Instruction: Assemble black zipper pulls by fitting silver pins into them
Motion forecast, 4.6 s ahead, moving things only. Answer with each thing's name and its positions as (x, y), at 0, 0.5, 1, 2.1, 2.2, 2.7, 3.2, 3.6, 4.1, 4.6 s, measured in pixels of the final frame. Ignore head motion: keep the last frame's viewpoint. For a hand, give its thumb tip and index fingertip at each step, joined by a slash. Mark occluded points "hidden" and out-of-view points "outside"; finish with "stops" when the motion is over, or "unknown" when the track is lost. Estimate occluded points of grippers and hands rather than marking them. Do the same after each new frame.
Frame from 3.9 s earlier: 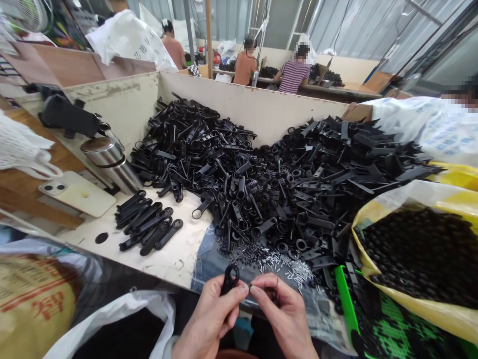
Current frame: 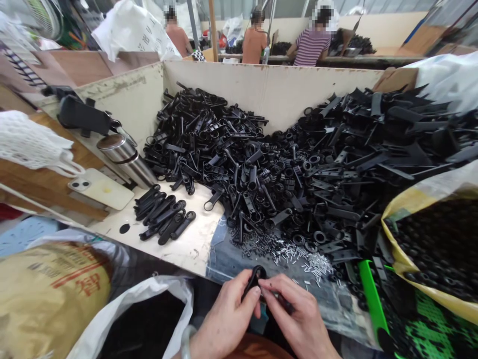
black zipper pull with ring end: (252, 284) (245, 278) (245, 279) (236, 267) (241, 262) (246, 256) (250, 261) (245, 260) (251, 259) (249, 260)
flat black cover piece: hidden hidden hidden hidden hidden hidden (265, 261) (259, 264) (253, 263) (249, 262)
thin metal tool: (276, 288) (265, 279) (259, 283) (298, 241) (301, 237) (310, 189) hidden hidden hidden hidden
left hand: (260, 285)/(262, 295) (254, 278)/(255, 287) (254, 280)/(255, 289) (252, 270)/(245, 267) (252, 266)/(246, 263) (254, 249)/(250, 239) (253, 259)/(253, 240) (247, 258)/(250, 243) (255, 262)/(256, 248) (254, 265)/(254, 255)
right hand: (266, 291)/(257, 291) (280, 297)/(262, 272) (273, 291)/(255, 283) (295, 276)/(285, 274) (313, 245)/(305, 243) (308, 198)/(306, 199) (272, 264)/(267, 255) (269, 269)/(264, 260) (263, 277)/(257, 265) (260, 274)/(255, 269)

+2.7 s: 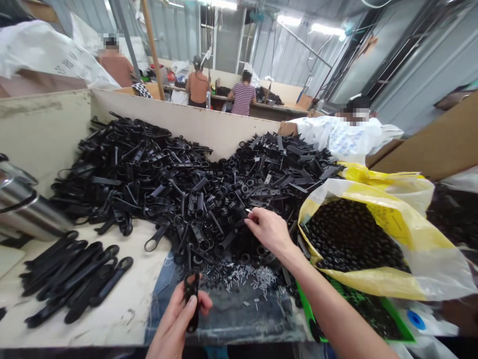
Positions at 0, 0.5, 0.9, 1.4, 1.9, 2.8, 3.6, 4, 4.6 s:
black zipper pull with ring end: (192, 299) (196, 304) (191, 305) (195, 302) (196, 303) (201, 330) (206, 336) (205, 341) (198, 341)
flat black cover piece: hidden (211, 298) (205, 304) (198, 305) (196, 305) (199, 333) (203, 340) (202, 345) (196, 345)
left hand: (198, 289)/(198, 276) (199, 300)/(201, 276) (192, 302)/(198, 281) (198, 304)/(202, 285) (200, 307)/(204, 293) (200, 341)/(208, 343) (203, 354)/(213, 335) (201, 355)/(213, 347) (196, 357)/(207, 340)
right hand: (248, 220)/(247, 221) (216, 299)/(214, 289) (213, 307)/(211, 297) (206, 320)/(203, 306) (206, 316)/(203, 312) (200, 321)/(201, 321) (205, 329)/(207, 329) (202, 332)/(206, 328) (198, 342)/(199, 327)

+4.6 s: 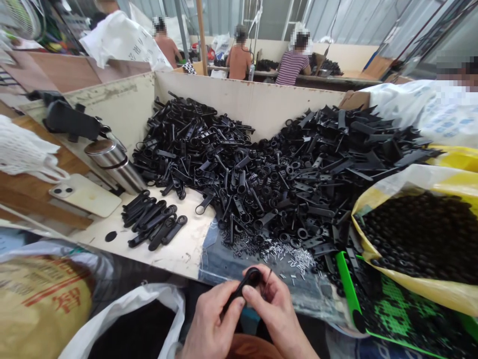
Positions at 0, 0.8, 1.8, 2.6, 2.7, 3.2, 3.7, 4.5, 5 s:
black zipper pull with ring end: (243, 286) (254, 322) (274, 319) (249, 308) (248, 311) (252, 307) hidden hidden (230, 305)
flat black cover piece: (242, 288) (252, 323) (274, 320) (249, 311) (248, 314) (252, 311) hidden hidden (227, 307)
left hand: (243, 297)/(250, 288) (245, 314)/(260, 352) (268, 330)/(271, 337) (247, 312)/(245, 305) (247, 316)/(242, 302) (256, 309)/(253, 310) (256, 302)/(254, 312) (253, 302)/(257, 323) (241, 318)/(241, 307)
right hand: (245, 286)/(243, 277) (262, 317)/(258, 304) (282, 335)/(260, 303) (252, 290)/(258, 307) (251, 296)/(261, 315) (253, 292)/(268, 310) (234, 260)/(232, 258) (228, 257)/(227, 259) (250, 271)/(247, 272)

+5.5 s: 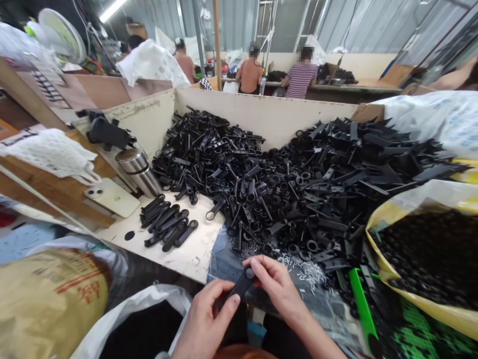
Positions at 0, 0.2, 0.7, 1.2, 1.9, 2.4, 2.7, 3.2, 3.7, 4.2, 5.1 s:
black zipper pull with ring end: (240, 286) (227, 270) (160, 220) (165, 213) (170, 214) stops
flat black cover piece: (240, 287) (225, 272) hidden hidden (170, 216) stops
black zipper pull with ring end: hidden hidden hidden hidden (255, 212) (263, 225) (257, 234) (237, 257) (253, 269) (254, 277) (254, 297)
thin metal tool: hidden hidden hidden hidden hidden hidden hidden (286, 206) hidden hidden (273, 317)
left hand: (238, 294)/(241, 293) (220, 274)/(219, 282) (178, 227)/(173, 213) (180, 226)/(178, 212) (240, 203)/(255, 211) (266, 217)/(259, 229) (256, 221)/(256, 224) (240, 240)/(245, 239) (256, 261)/(260, 257) (257, 271)/(265, 272) (263, 303)/(268, 307)
right hand: (249, 257)/(241, 265) (255, 249)/(242, 250) (245, 242)/(240, 244) (245, 236)/(245, 247) (264, 208)/(259, 224) (271, 220)/(269, 235) (256, 236)/(262, 252) (283, 211)/(285, 209) (271, 262)/(257, 254) (274, 271)/(258, 265) (272, 288)/(262, 293)

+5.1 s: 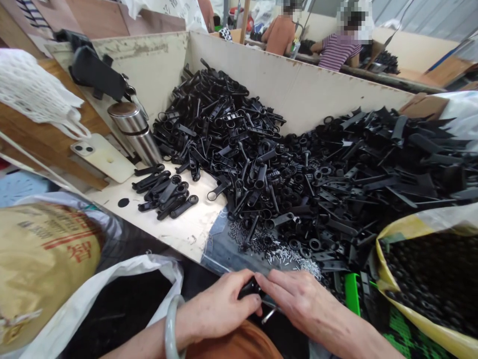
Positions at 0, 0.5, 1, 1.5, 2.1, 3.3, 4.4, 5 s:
black zipper pull with ring end: (250, 289) (253, 291) (253, 267) (244, 278) (240, 284) (223, 254) stops
thin metal tool: (269, 314) (276, 316) hidden hidden hidden (258, 264) (246, 252) (241, 246)
left hand: (259, 298)/(264, 301) (264, 299)/(267, 301) (246, 275)/(262, 264) (252, 291)/(251, 280) (251, 297)/(240, 273) (237, 251)/(228, 246) (234, 249)/(234, 254) (230, 252)/(230, 258)
right hand: (272, 285)/(259, 287) (274, 291)/(255, 284) (261, 265)/(254, 250) (257, 265)/(245, 259) (247, 280)/(237, 265) (266, 252)/(257, 250) (249, 253)/(248, 258) (247, 248)/(244, 255)

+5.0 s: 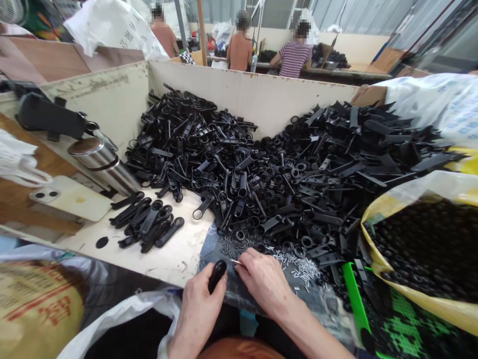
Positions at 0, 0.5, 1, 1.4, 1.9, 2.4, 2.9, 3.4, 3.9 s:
black zipper pull with ring end: (217, 275) (240, 269) (239, 275) (229, 275) (230, 278) (244, 285) (255, 292) (253, 285) (248, 281)
thin metal tool: (236, 262) hidden hidden hidden hidden (290, 300) hidden hidden hidden
small silver pin: hidden hidden hidden (251, 276) (251, 281) (263, 282) (264, 286) hidden hidden
left hand: (224, 272)/(226, 279) (240, 271)/(244, 271) (246, 276)/(246, 283) (251, 272)/(247, 282) (254, 278)/(246, 287) (263, 281)/(250, 288) (269, 296)/(264, 282) (264, 299)/(253, 274) (259, 285)/(257, 286)
right hand: (242, 263)/(241, 272) (260, 282)/(255, 290) unknown

